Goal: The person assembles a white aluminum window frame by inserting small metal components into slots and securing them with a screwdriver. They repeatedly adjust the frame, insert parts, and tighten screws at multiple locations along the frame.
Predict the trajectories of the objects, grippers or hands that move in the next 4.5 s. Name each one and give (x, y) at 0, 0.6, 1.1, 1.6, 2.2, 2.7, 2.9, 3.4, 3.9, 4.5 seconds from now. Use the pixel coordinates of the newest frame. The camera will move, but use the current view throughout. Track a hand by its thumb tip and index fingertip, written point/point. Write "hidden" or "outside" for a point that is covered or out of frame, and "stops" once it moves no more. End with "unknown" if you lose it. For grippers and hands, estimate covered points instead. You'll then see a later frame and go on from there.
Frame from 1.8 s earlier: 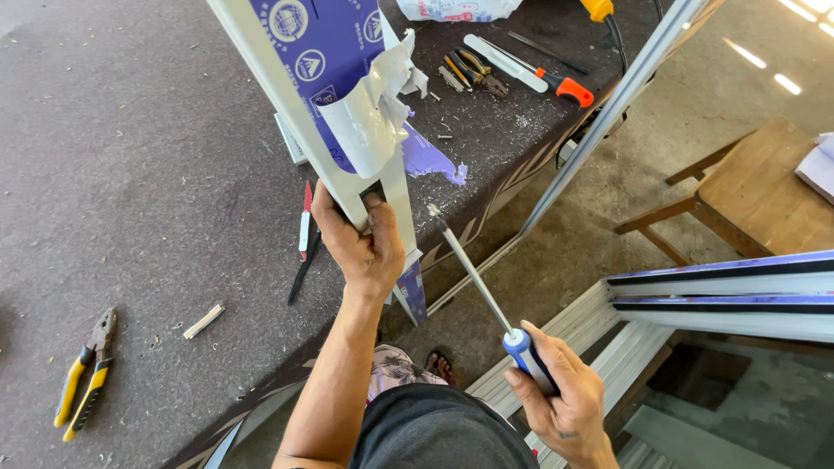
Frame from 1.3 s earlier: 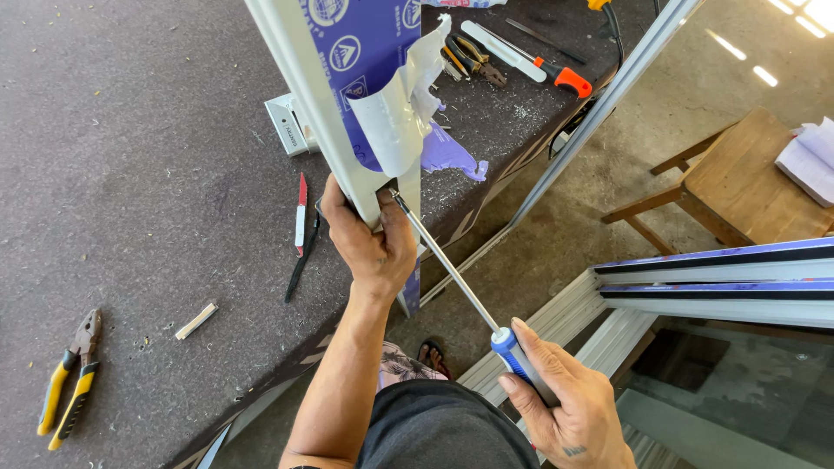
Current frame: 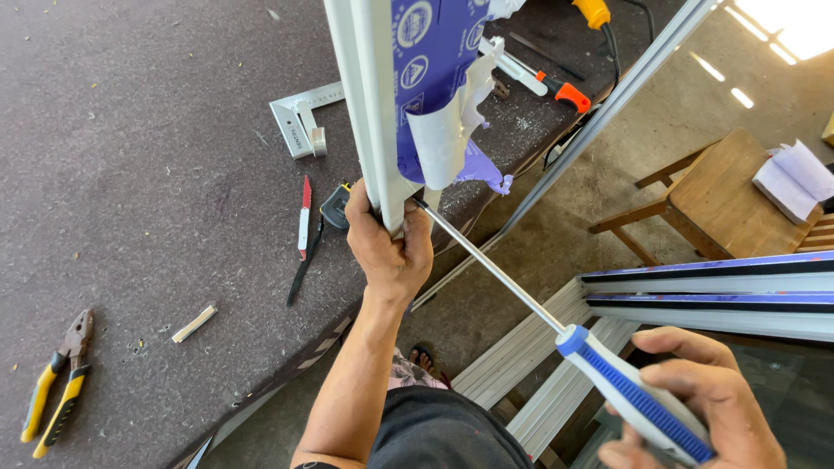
blue and white screwdriver: (563, 332) (562, 339) (558, 313) (566, 311) (554, 321) (549, 324) (557, 327) (546, 327) (544, 334) (536, 337)
white aluminum frame with purple film: (397, 111) (406, 91) (419, 38) outside (389, 21) (387, 17) (386, 16) (371, 24) stops
left hand: (412, 202)/(376, 177) (414, 209)/(383, 187) (417, 198)/(391, 172) (422, 197)/(395, 170) (408, 202)/(383, 176) stops
right hand: (610, 426)/(649, 375) (644, 426)/(745, 408) (644, 371)/(702, 354) (625, 385)/(677, 355) (607, 424)/(700, 385) (640, 384)/(678, 352) (636, 421)/(683, 374) (654, 461)/(674, 375) (564, 403)/(598, 373) (561, 409)/(573, 363)

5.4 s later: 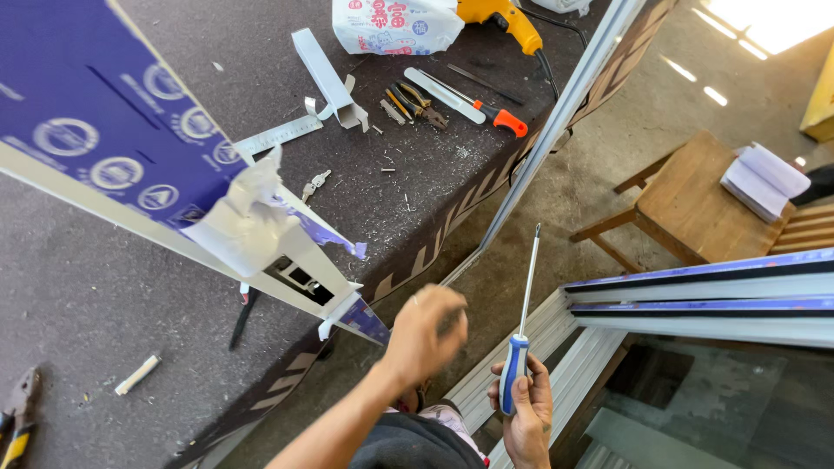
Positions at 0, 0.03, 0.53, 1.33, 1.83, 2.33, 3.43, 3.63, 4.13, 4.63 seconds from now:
blue and white screwdriver: (521, 336) (525, 334) (520, 371) (523, 350) (500, 396) (497, 425) (429, 400) (425, 392) (417, 386) (435, 396)
small metal screw: hidden hidden hidden (465, 257) (388, 320) (365, 355) (320, 279) (313, 275) (307, 274) hidden
left hand: (464, 315)/(463, 300) (459, 298)/(458, 283) (429, 111)/(416, 103) (449, 249)/(448, 243) (374, 316)/(385, 313) (355, 354)/(364, 345) (298, 310)/(209, 272) (320, 291)/(248, 233) (324, 287)/(281, 247) (310, 279)/(288, 251)
right hand: (522, 374)/(520, 351) (525, 373)/(524, 350) (523, 371)/(531, 353) (532, 379)/(542, 350) (527, 437)/(532, 400) (533, 460)/(531, 424) (445, 452)/(462, 415) (443, 443)/(458, 405) (435, 441)/(451, 399) outside/(518, 456)

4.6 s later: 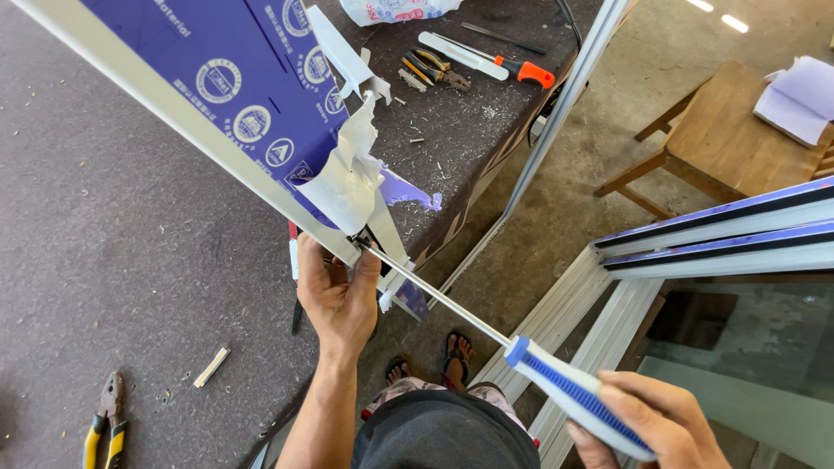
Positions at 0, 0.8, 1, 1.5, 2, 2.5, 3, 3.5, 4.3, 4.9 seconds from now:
blue and white screwdriver: (511, 345) (508, 349) (509, 344) (506, 349) (501, 347) (499, 350) (500, 345) (494, 352) (496, 343) (492, 350)
white aluminum frame with purple film: (267, 137) (261, 136) (259, 134) (254, 135) (256, 141) (253, 137) stops
left hand: (373, 247)/(348, 222) (370, 255)/(343, 226) (368, 255)/(342, 227) (366, 257)/(339, 230) stops
right hand: (572, 411)/(607, 388) (581, 431)/(648, 385) (604, 441)/(643, 360) (585, 427)/(662, 362) (589, 435)/(634, 367) (579, 437)/(636, 367) (584, 430)/(655, 364) (581, 447)/(621, 374) (581, 439)/(617, 376) (531, 416)/(564, 366)

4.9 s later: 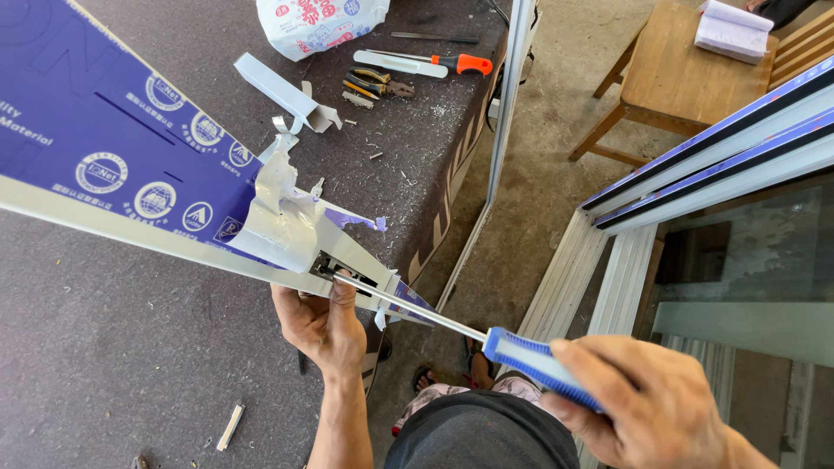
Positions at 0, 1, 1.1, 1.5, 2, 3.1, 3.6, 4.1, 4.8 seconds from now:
blue and white screwdriver: (487, 340) (491, 340) (495, 349) (494, 283) (393, 210) hidden hidden (322, 205) (322, 205)
white aluminum frame with purple film: (182, 202) (208, 194) (206, 196) (201, 206) (171, 257) (244, 223) (232, 248) (434, 118) (430, 119)
left hand: (343, 280)/(310, 261) (352, 264)/(317, 268) (353, 265)/(316, 267) (310, 293)/(303, 262) (311, 323)/(304, 293) (350, 315)/(339, 291) (338, 306)/(325, 282) (386, 261)/(346, 220) (401, 261)/(365, 213)
right hand: (540, 394)/(557, 338) (551, 407)/(516, 323) (557, 409)/(531, 325) (509, 326)/(508, 294) (403, 245)/(404, 207) (372, 257)/(350, 248) (374, 323)/(353, 289) (393, 234)/(387, 225) (410, 223)/(393, 219)

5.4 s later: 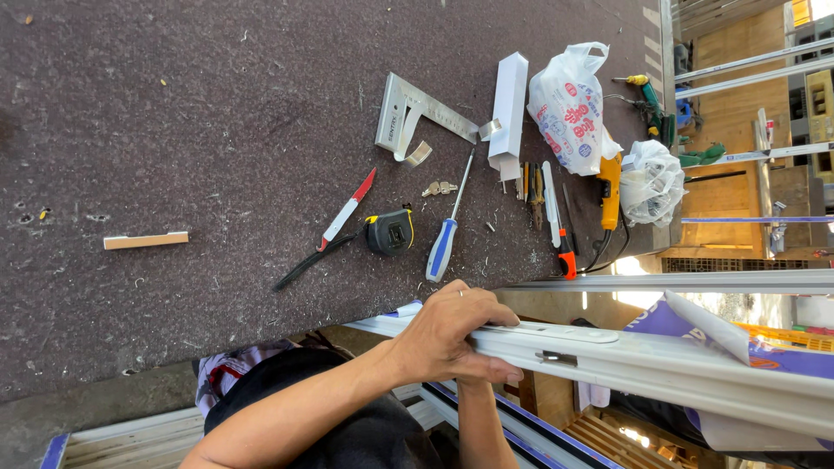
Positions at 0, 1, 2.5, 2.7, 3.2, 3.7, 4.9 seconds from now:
white aluminum frame with purple film: (639, 362) (650, 378) (639, 411) (643, 417) (621, 435) (617, 441) (616, 419)
white latch handle plate: (558, 332) (593, 344) (564, 364) (560, 365) (552, 368) (557, 371) (546, 366)
left hand: (512, 384)/(512, 324) (555, 398)/(562, 338) (520, 371)/(585, 348) (518, 365)/(604, 371) (510, 365)/(593, 373) (507, 370)/(603, 374) (497, 359)/(562, 350)
right hand: (495, 325)/(471, 300) (515, 326)/(474, 303) (410, 429)/(443, 429) (445, 403)/(500, 421) (468, 344)/(527, 404) (465, 347)/(535, 405) (458, 341)/(523, 383)

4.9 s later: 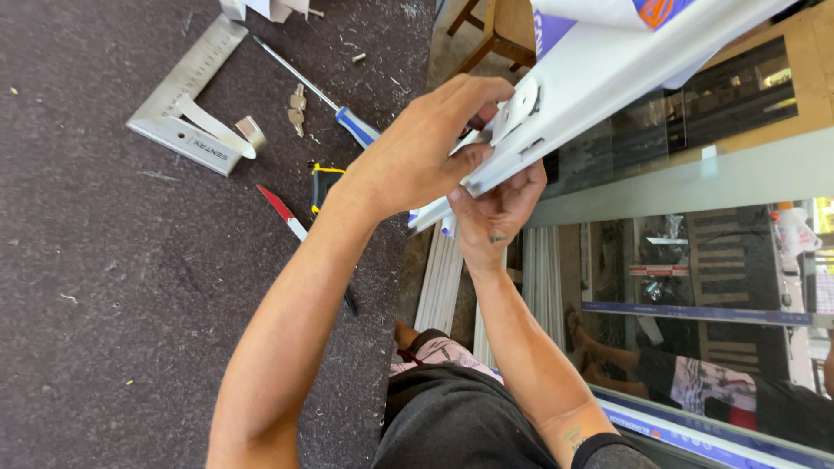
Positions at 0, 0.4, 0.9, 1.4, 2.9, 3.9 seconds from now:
white aluminum frame with purple film: (593, 72) (602, 75) (603, 81) (603, 76) (600, 77) (454, 70)
white latch handle plate: (513, 113) (517, 112) (523, 109) (530, 105) (522, 112) hidden
left hand: (484, 153)/(508, 91) (491, 154)/(499, 97) (492, 158)/(505, 102) (492, 154)/(507, 95) (482, 156)/(499, 105) (442, 156)/(447, 130)
right hand: (452, 180)/(516, 137) (446, 183)/(508, 143) (442, 183)/(466, 165) (439, 178)/(460, 161) (447, 190)/(471, 178) (422, 188)/(477, 147)

